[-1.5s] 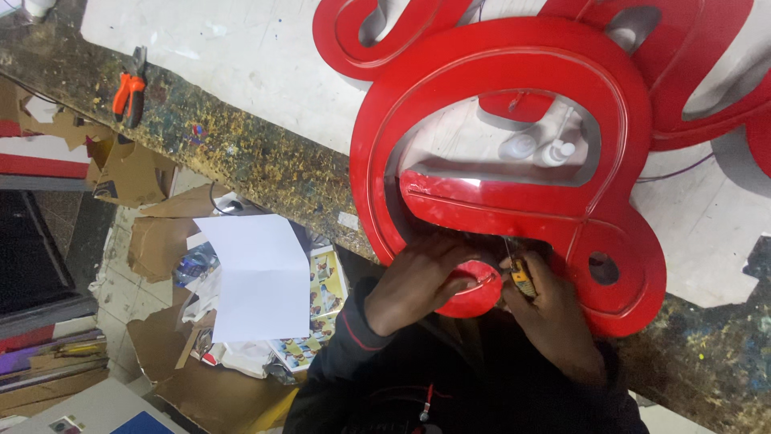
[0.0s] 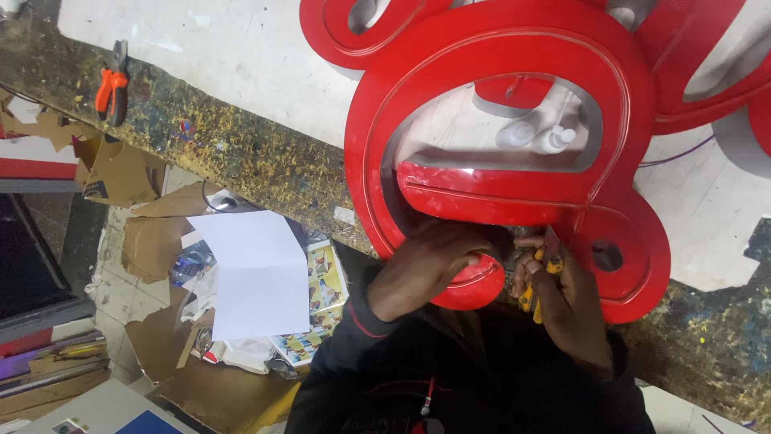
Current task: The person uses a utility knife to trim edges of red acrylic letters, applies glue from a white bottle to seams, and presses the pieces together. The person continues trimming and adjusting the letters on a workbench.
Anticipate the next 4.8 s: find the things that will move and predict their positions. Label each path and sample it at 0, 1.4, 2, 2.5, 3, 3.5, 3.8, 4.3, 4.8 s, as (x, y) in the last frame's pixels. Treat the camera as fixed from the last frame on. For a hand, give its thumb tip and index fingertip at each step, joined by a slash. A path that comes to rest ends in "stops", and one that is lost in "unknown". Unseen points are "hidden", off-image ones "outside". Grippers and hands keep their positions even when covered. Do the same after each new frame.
yellow utility knife: (546, 268) (546, 261) (543, 260) (543, 261) (548, 258) (581, 213) (568, 213) (567, 213) (583, 233)
left hand: (483, 258)/(490, 252) (492, 216)/(486, 198) (476, 194)/(487, 189) (489, 197)/(486, 194) (485, 205)/(483, 194) (502, 219)/(500, 177) (520, 202)/(517, 183) (506, 197)/(502, 192) (434, 204)/(426, 208)
right hand: (530, 259)/(513, 246) (530, 258)/(523, 256) (524, 257)/(517, 259) (524, 258)/(520, 266) (528, 251)/(522, 253) (560, 220)/(578, 192) (552, 221)/(568, 197) (560, 202)/(567, 195) (573, 232)/(584, 210)

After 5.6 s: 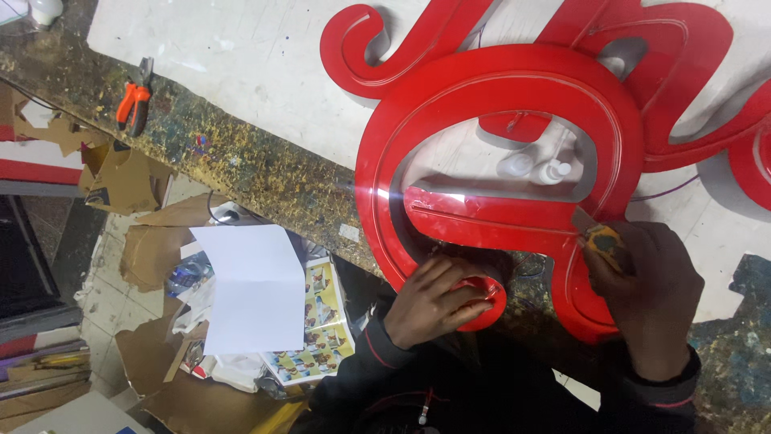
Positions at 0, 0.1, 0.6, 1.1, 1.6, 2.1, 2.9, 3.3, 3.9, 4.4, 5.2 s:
large red acrylic script letter D: (506, 217) (505, 216) (508, 211) (509, 210) (522, 212) (538, 207) outside outside outside stops
yellow utility knife: (606, 244) (606, 245) (634, 224) (648, 214) (672, 238) (714, 245) outside outside (651, 88) (671, 84) (617, 103)
left hand: (492, 302)/(478, 293) (490, 300)/(477, 291) (391, 180)/(361, 145) (382, 195)/(374, 175) (376, 186)/(370, 163) (382, 190)/(377, 166) outside outside (526, 119)/(530, 102) (518, 121)/(515, 120) (507, 135)/(502, 131)
right hand: (583, 241)/(611, 229) (580, 244)/(607, 230) (604, 228)/(631, 212) (615, 219)/(631, 213) (634, 236)/(650, 253) (672, 239)/(661, 234) outside outside (634, 87)/(655, 55) (632, 75)/(655, 67) (578, 102)/(596, 101)

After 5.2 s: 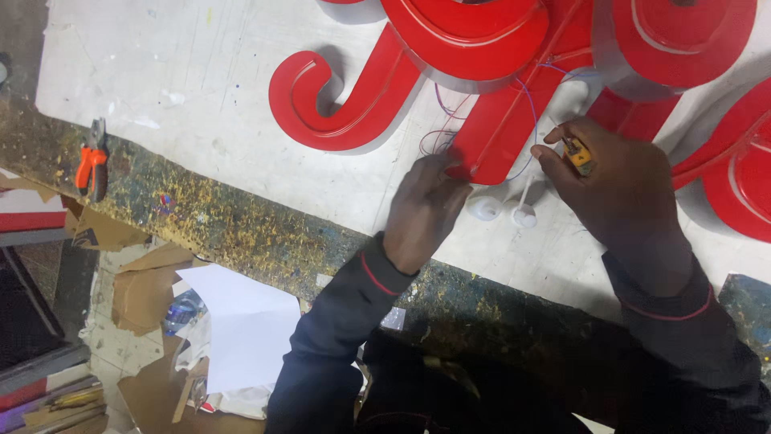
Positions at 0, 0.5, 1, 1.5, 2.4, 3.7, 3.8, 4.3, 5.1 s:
yellow utility knife: (577, 153) (573, 158) (563, 157) (576, 154) (566, 145) (566, 138) stops
white glue bottle with pointed tip: (485, 207) (485, 207) (485, 207) (509, 279) (502, 262) stops
white glue bottle with long nozzle: (523, 216) (523, 216) (523, 216) (531, 245) (538, 246) stops
left hand: (469, 188)/(464, 183) (456, 211)/(460, 197) (467, 214)/(463, 207) (524, 261)/(532, 233) (432, 162)/(427, 154) (463, 152)/(470, 116) (458, 154)/(466, 116) stops
right hand: (537, 153)/(556, 150) (534, 157)/(553, 149) (533, 160)/(552, 145) (548, 155)/(568, 141) (539, 174)/(510, 167) (534, 183)/(502, 174) (534, 170)/(501, 170) (547, 177)/(501, 172) (543, 182)/(506, 176)

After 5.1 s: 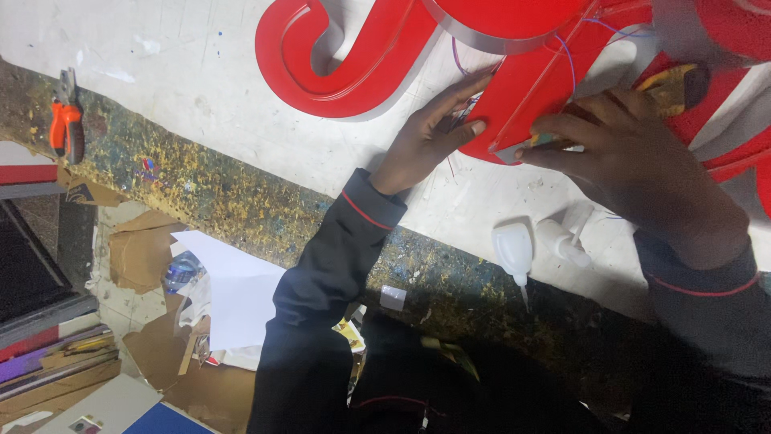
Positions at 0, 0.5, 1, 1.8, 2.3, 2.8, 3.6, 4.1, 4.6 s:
yellow utility knife: (608, 116) (607, 115) (606, 114) (584, 155) (548, 159) stops
left hand: (473, 128)/(489, 79) (472, 129)/(487, 82) (474, 127)/(486, 80) (474, 127)/(487, 80) (496, 168)/(488, 81) stops
right hand: (568, 163)/(527, 155) (567, 148)/(526, 148) (558, 162)/(526, 154) (555, 173)/(509, 157) (531, 193)/(498, 159) (524, 189)/(500, 156) (518, 191)/(497, 163) (528, 190)/(510, 174) (526, 188)/(501, 168)

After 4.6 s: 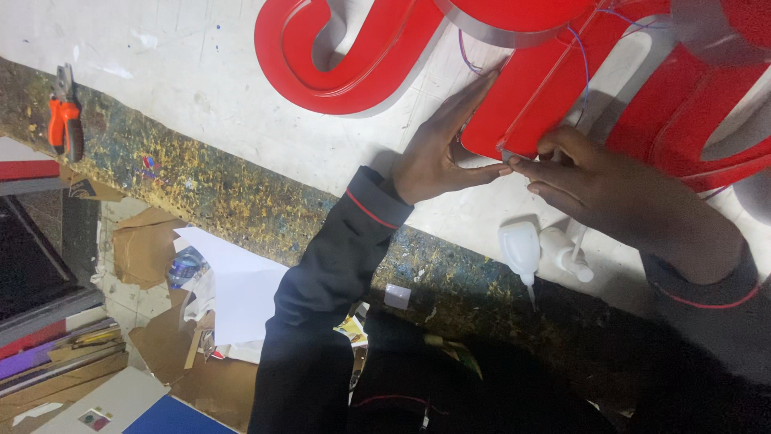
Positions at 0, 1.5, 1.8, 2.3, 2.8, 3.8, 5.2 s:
yellow utility knife: (555, 157) (552, 171) (553, 181) (551, 167) stops
right hand: (536, 187)/(510, 166) (555, 178)/(538, 175) (556, 184)/(527, 184) (540, 184)/(504, 162) (530, 192)/(511, 161) (539, 188)/(511, 175) (547, 190)/(539, 181)

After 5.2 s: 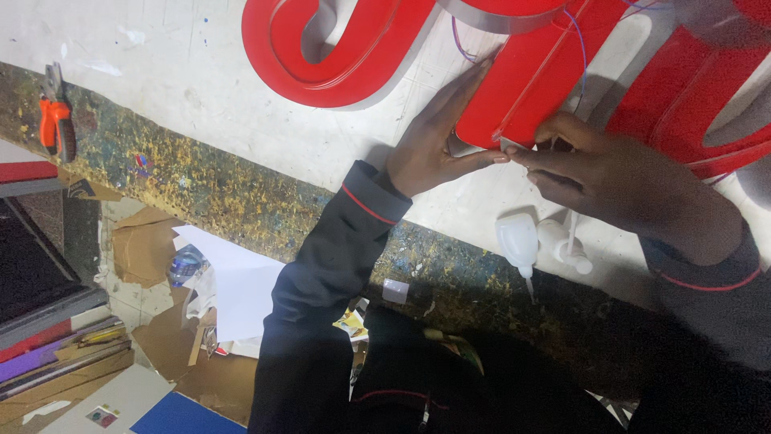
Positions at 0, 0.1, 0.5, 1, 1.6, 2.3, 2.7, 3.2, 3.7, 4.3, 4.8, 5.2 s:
yellow utility knife: (549, 159) (549, 159) (547, 164) (547, 166) (649, 132) (481, 212) (484, 185) (479, 182) (479, 180) (478, 186) (479, 187) (484, 199)
left hand: (502, 159)/(487, 70) (499, 156)/(489, 69) (501, 168)/(486, 70) (506, 160)/(487, 69) (490, 138)/(473, 57) (479, 229)/(486, 207) (483, 207)/(492, 172) (478, 202)/(486, 163) (480, 197)/(484, 166) (481, 204)/(480, 170) (483, 205)/(478, 173) (488, 217)/(485, 183)
right hand: (543, 181)/(535, 171) (540, 172)/(531, 169) (538, 174)/(506, 158) (550, 169)/(540, 173) (674, 124)/(681, 90) (500, 227)/(504, 200) (512, 203)/(514, 188) (505, 185)/(498, 177) (508, 176)/(502, 172) (513, 169)/(510, 175) stops

